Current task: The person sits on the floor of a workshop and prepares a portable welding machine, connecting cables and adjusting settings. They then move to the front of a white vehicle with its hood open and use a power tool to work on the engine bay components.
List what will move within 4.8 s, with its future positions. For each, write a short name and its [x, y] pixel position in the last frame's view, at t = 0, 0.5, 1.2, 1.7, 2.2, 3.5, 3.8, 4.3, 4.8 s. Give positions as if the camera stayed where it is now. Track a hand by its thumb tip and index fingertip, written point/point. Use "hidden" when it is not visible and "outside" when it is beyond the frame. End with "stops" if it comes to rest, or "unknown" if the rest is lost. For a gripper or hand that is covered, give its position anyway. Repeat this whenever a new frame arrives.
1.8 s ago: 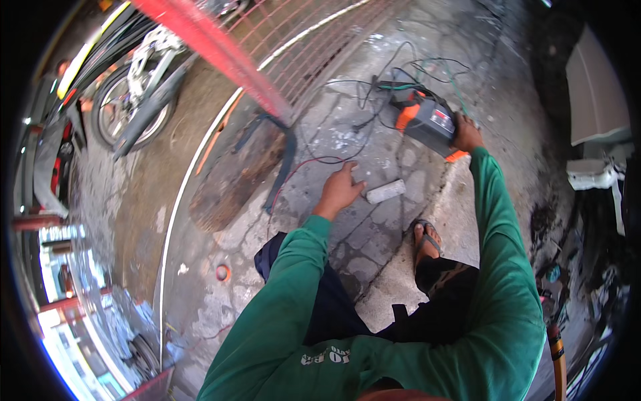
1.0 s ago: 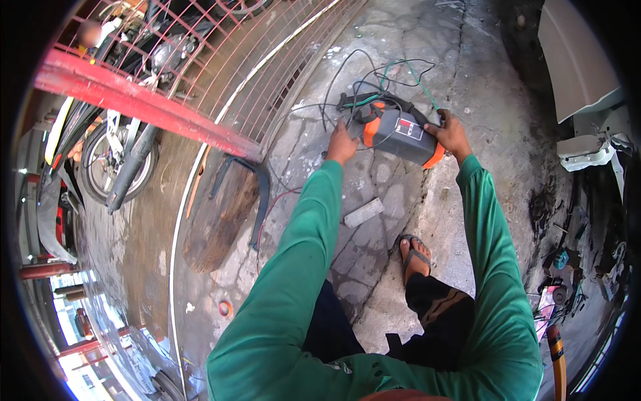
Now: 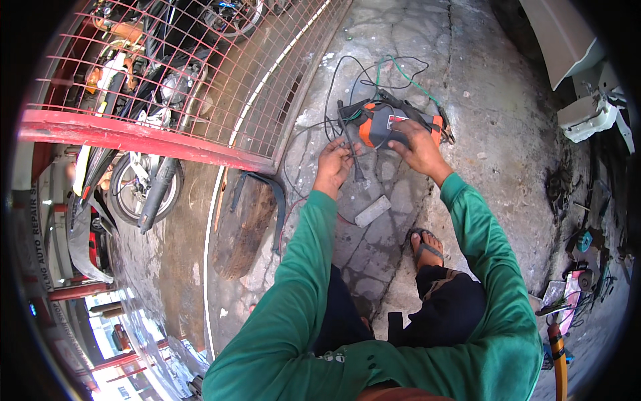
thin black cord with plug: [355, 160] [357, 165] [319, 126] [323, 172] [342, 119] [318, 174] [320, 167] stops
left hand: [346, 151]/[342, 138] [357, 137]/[355, 129] [283, 128]/[297, 122] [389, 136]/[379, 125] [352, 116]/[339, 111] [215, 57]/[214, 62] [246, 86]/[245, 83] [298, 134]/[297, 128] [353, 117]/[381, 126]
right hand: [391, 148]/[393, 125] [379, 186]/[379, 177] [406, 128]/[412, 115] [404, 131]/[406, 127] [435, 146]/[426, 139] [482, 114]/[483, 111] [494, 145]/[492, 142] [474, 149]/[475, 146] [419, 211]/[420, 199]

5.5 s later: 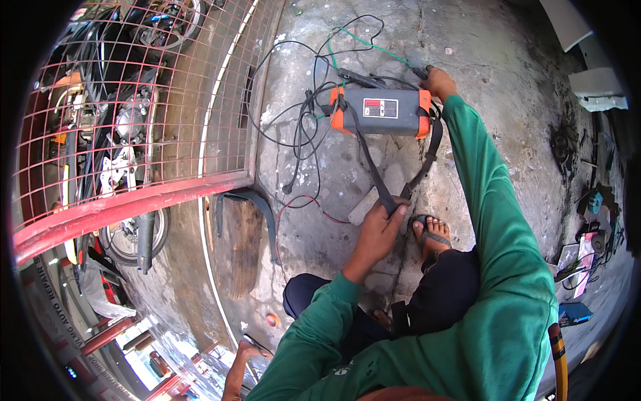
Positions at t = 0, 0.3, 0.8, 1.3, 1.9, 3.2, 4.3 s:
ground clamp with green cable: [424, 74] [442, 43] [524, 48] [555, 144] [591, 198] [579, 223] [532, 284]
electrode holder with thin black cable: [359, 78] [359, 78] [366, 74] [329, 21] [209, 204] [331, 259] [333, 256]
thick black power cord: [393, 80] [393, 80] [393, 80] [393, 80] [393, 80] [393, 80] [332, 74]
left hand: [404, 207]/[406, 202] [392, 194]/[388, 184] [364, 72]/[365, 67] [320, 27]/[317, 12] [219, 183]/[208, 172] [333, 251]/[324, 256] [281, 60]/[286, 63]
right hand: [425, 81]/[431, 72] [438, 51]/[443, 41] [499, 60]/[512, 39] [559, 138]/[558, 138] [597, 180]/[593, 180] [593, 202]/[595, 183] [538, 293]/[556, 267]

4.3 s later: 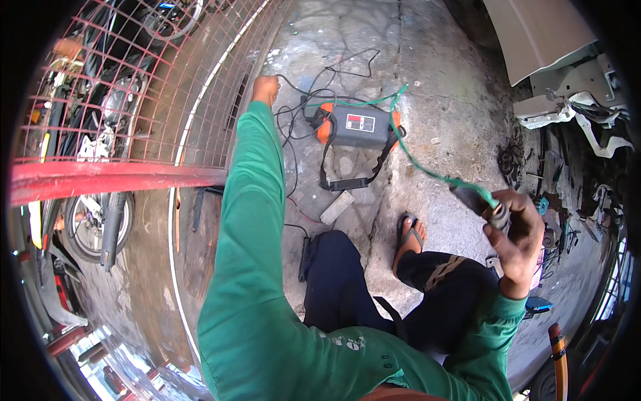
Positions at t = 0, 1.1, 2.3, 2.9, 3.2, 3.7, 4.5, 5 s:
gray and orange portable welding machine: [359, 126] [359, 126] [359, 126] [359, 126] [359, 126] [360, 130] [339, 136] [356, 131]
ground clamp with green cable: [483, 206] [496, 177] [278, 199] [426, 254] [459, 226] [486, 210] [600, 211] [594, 213]
thick black power cord: [316, 95] [452, 117] [460, 198] [435, 244] stops
left hand: [276, 75]/[278, 79] [487, 93]/[483, 89] [302, 200]/[303, 160] [415, 263]/[424, 233] [358, 150]/[325, 137] [393, 132]/[392, 135] [360, 105]/[343, 107] [349, 121]/[349, 113]
right hand: [491, 229]/[498, 209] [490, 197]/[502, 173] [419, 232]/[414, 219] [438, 190]/[430, 188] [506, 149]/[488, 156] [551, 155]/[524, 147] unknown

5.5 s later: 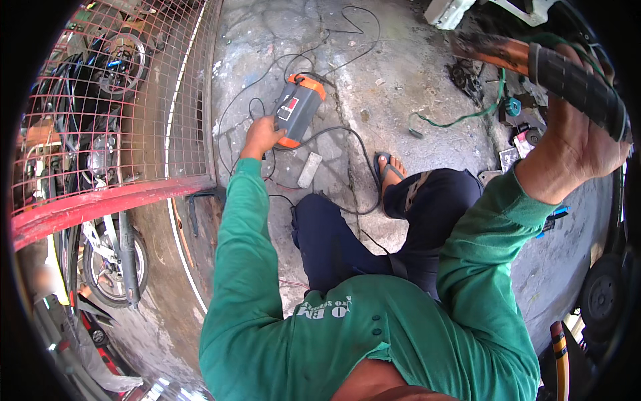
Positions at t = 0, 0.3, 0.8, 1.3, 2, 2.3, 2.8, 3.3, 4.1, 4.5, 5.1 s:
gray and orange portable welding machine: [296, 110] [298, 112] [298, 112] [298, 112] [298, 112] [298, 112] [298, 112] [298, 112] [311, 99] [312, 101] [301, 110]
ground clamp with green cable: [551, 75] [548, 122] [536, 171] [375, 122] [434, 96] [526, 114] [374, 108] [372, 103] stops
left hand: [281, 135]/[272, 125] [367, 120]/[337, 92] [319, 137]/[318, 139] [377, 137]/[373, 123] [402, 110]/[400, 82] [249, 140]/[242, 131] [329, 149]/[325, 143] [339, 108]/[334, 105] [315, 113]/[312, 74] [310, 118]/[300, 81] [301, 130]/[282, 94]

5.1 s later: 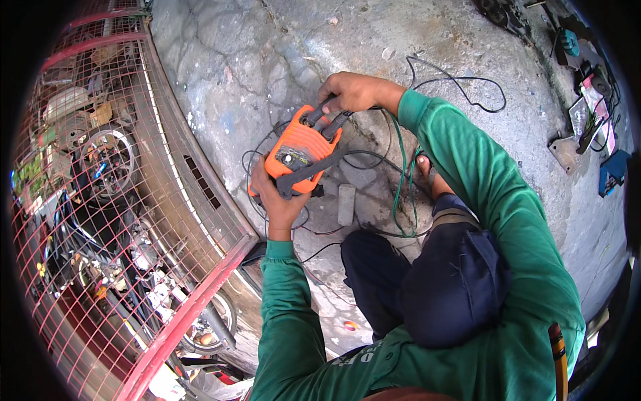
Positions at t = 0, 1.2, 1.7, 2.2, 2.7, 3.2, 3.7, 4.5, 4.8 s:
gray and orange portable welding machine: [298, 155] [289, 175] [296, 170] [294, 169] [296, 169] [303, 171] [303, 171] [302, 178] [289, 170]
left hand: [311, 183]/[261, 157] [305, 203]/[250, 186] [312, 198]/[259, 179] [311, 193]/[258, 175] [315, 190]/[265, 170] [329, 198]/[279, 175] [326, 199]/[274, 175] [324, 205]/[270, 187] [304, 201]/[255, 189]
right hand: [325, 113]/[322, 107] [311, 143]/[302, 133] [311, 137]/[310, 130] [308, 138]/[316, 129] [319, 137]/[315, 121] [317, 131]/[329, 139] [324, 140]/[326, 132] [313, 149]/[315, 140] [314, 137]/[330, 116]

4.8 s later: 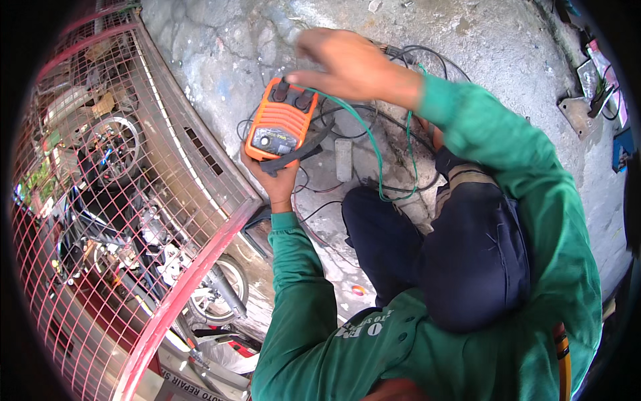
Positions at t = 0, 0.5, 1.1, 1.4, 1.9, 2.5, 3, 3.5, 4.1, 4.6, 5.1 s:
gray and orange portable welding machine: [280, 122] [252, 127] [253, 117] [257, 100] [247, 30] [274, 28] [278, 22] stops
ground clamp with green cable: [395, 53] [395, 53] [395, 53] [437, 32] hidden hidden outside [549, 25] hidden hidden hidden
left hand: [297, 153]/[247, 143] [272, 149]/[228, 145] [266, 116]/[222, 115] [269, 105]/[220, 100] [264, 37]/[224, 2] [284, 38]/outside outside [544, 53]/outside [430, 170]/[434, 142] [392, 204]/[387, 186] [391, 203]/[384, 189]
right hand: [294, 81]/[312, 62] [428, 149]/[415, 127] [403, 100]/[397, 92] [447, 55]/[456, 50] unknown

